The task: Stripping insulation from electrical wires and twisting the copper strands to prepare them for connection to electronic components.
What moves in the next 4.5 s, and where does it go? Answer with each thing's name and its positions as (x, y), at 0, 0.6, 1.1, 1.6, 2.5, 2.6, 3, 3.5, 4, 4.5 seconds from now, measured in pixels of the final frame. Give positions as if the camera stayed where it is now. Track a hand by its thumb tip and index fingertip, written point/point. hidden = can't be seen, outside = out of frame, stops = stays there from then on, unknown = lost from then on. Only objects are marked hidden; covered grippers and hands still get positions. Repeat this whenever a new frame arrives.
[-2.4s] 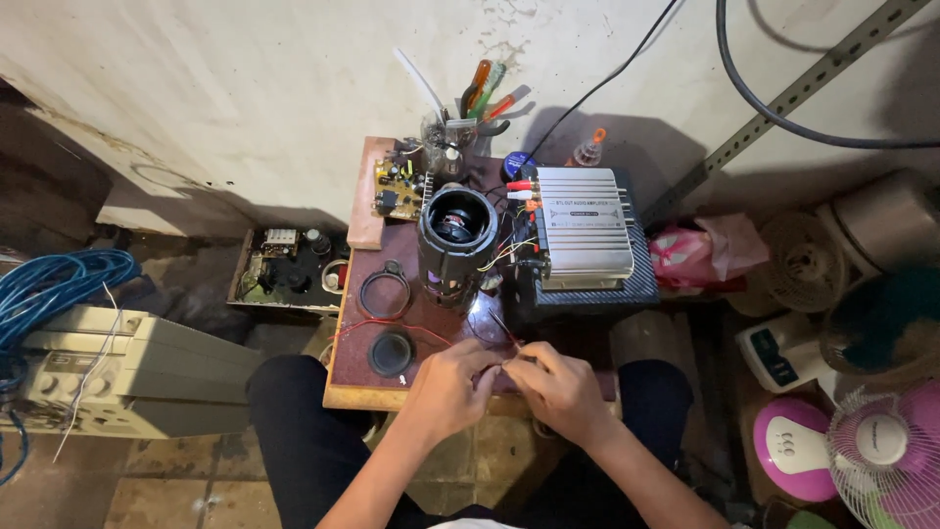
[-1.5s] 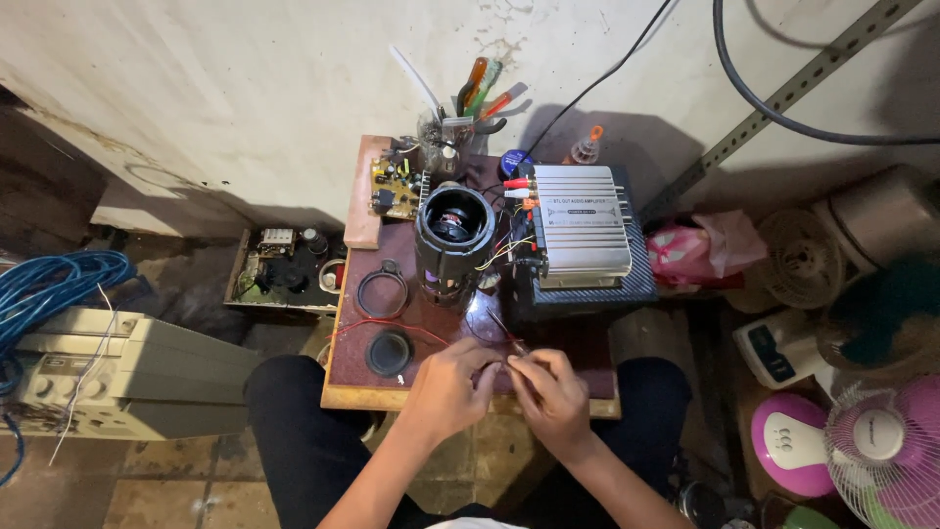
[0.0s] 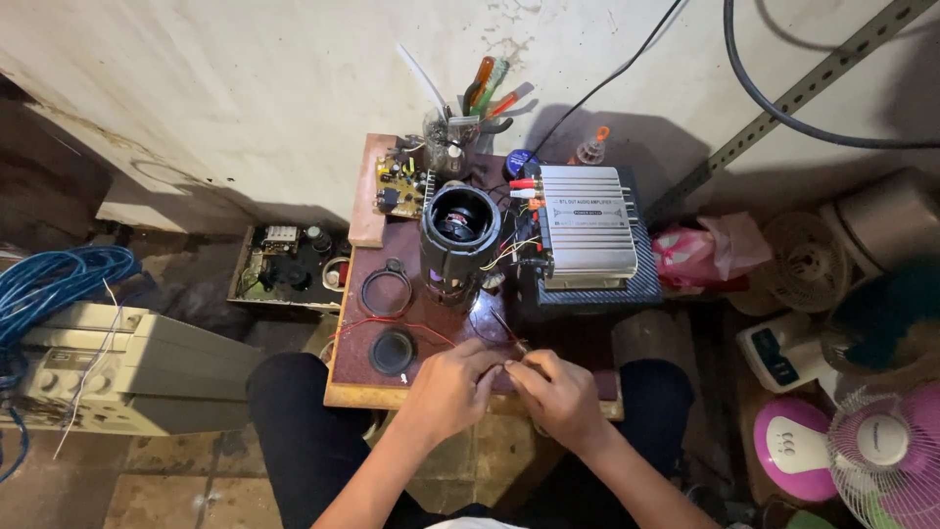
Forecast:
left hand: (494, 370)/(505, 360) (496, 366)/(504, 361) (492, 366)/(502, 364) (489, 372)/(503, 366) (492, 370)/(503, 362) (491, 371)/(506, 359) (494, 376)/(500, 365) (497, 374)/(502, 358) (401, 368)/(404, 357) (351, 321)/(353, 314)
right hand: (512, 375)/(512, 364) (511, 365)/(513, 365) (516, 372)/(513, 358) (514, 373)/(514, 361) (515, 376)/(509, 365) (516, 376)/(509, 367) (508, 370)/(508, 368) (514, 367)/(514, 372) (539, 359)/(536, 364) (533, 358)/(531, 359)

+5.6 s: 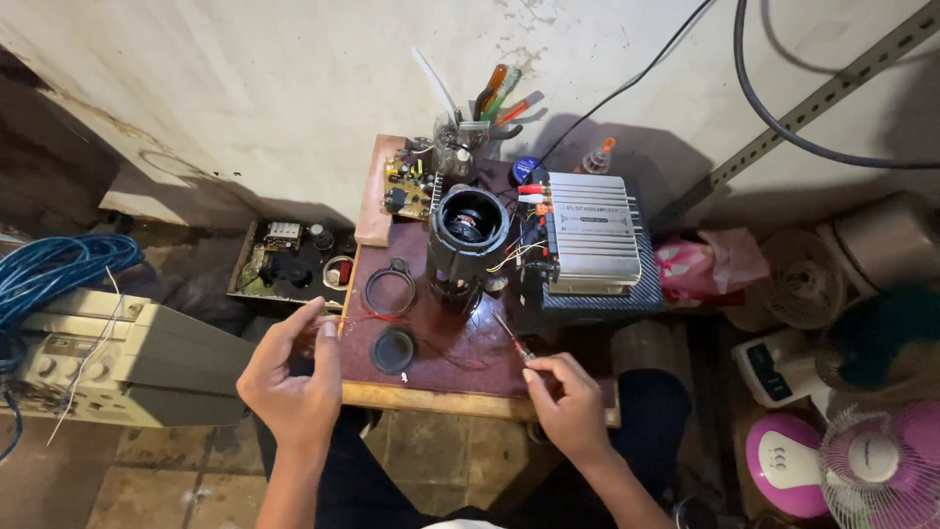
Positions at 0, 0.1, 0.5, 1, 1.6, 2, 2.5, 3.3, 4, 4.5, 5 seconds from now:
thin red electrical wire: (421, 339) (421, 338) (419, 338) (417, 340) (417, 340) (427, 347) (403, 327) (401, 327) (393, 335) stops
left hand: (322, 322)/(320, 302) (310, 323)/(308, 303) (302, 316)/(294, 299) (304, 302)/(297, 285) (332, 317)/(319, 299) (420, 326)/(438, 324) (465, 358)/(466, 354) (517, 338)/(508, 306) (562, 273)/(564, 260) (515, 295)/(511, 263) (479, 334)/(495, 341)
right hand: (530, 372)/(528, 369) (520, 374)/(517, 369) (487, 378)/(483, 363) (494, 360)/(486, 354) (528, 347)/(517, 345) (514, 373)/(507, 374) (494, 405)/(487, 387) (549, 300)/(537, 303) (543, 285)/(548, 301) (504, 306)/(508, 317) (486, 348)/(486, 349)

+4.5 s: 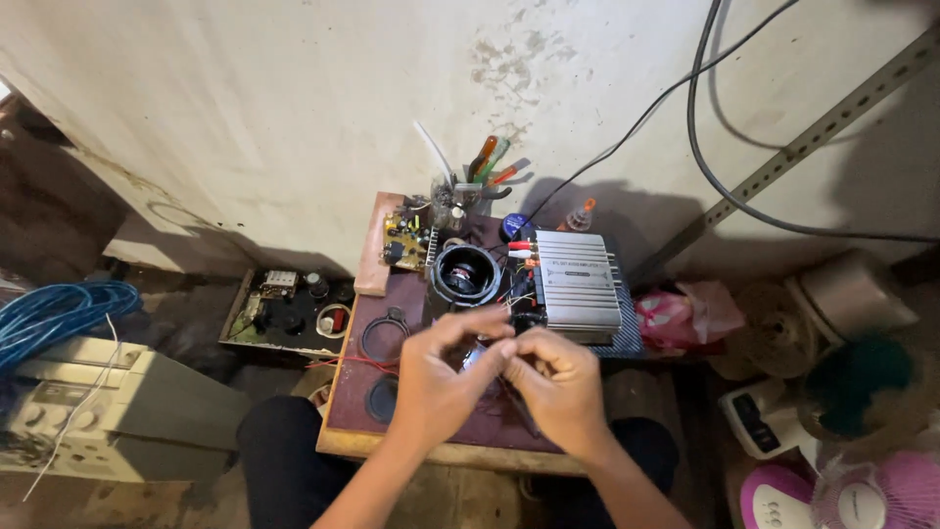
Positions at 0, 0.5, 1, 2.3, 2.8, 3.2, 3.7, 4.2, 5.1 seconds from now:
flat metal cutter blade: hidden hidden hidden hidden hidden (559, 159) (513, 406) (502, 420) (517, 434)
left hand: (507, 343)/(504, 314) (474, 380)/(489, 386) (464, 397)/(480, 390) unknown
right hand: (498, 353)/(501, 364) (480, 394)/(481, 395) (477, 412)/(476, 412) (467, 167)/(463, 167) (479, 140)/(473, 155) (616, 171)/(610, 187) (541, 443)/(544, 456) (506, 444)/(498, 425) (527, 431)/(501, 423)

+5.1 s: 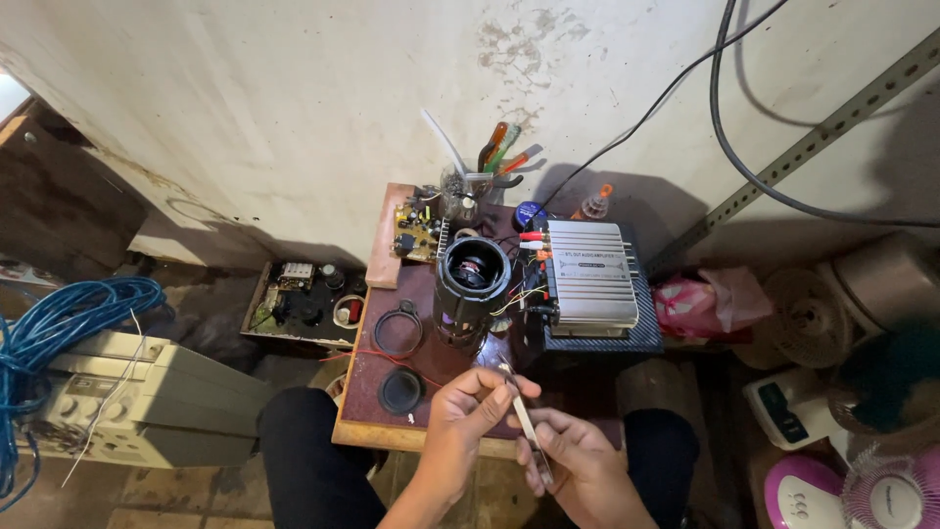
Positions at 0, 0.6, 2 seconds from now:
flat metal cutter blade: (529, 429) (563, 406) (547, 404)
left hand: (511, 388)/(513, 407) (509, 393)/(514, 383) (511, 392)/(520, 382)
right hand: (539, 427)/(512, 418) (552, 437)/(537, 390) (547, 417)/(549, 424)

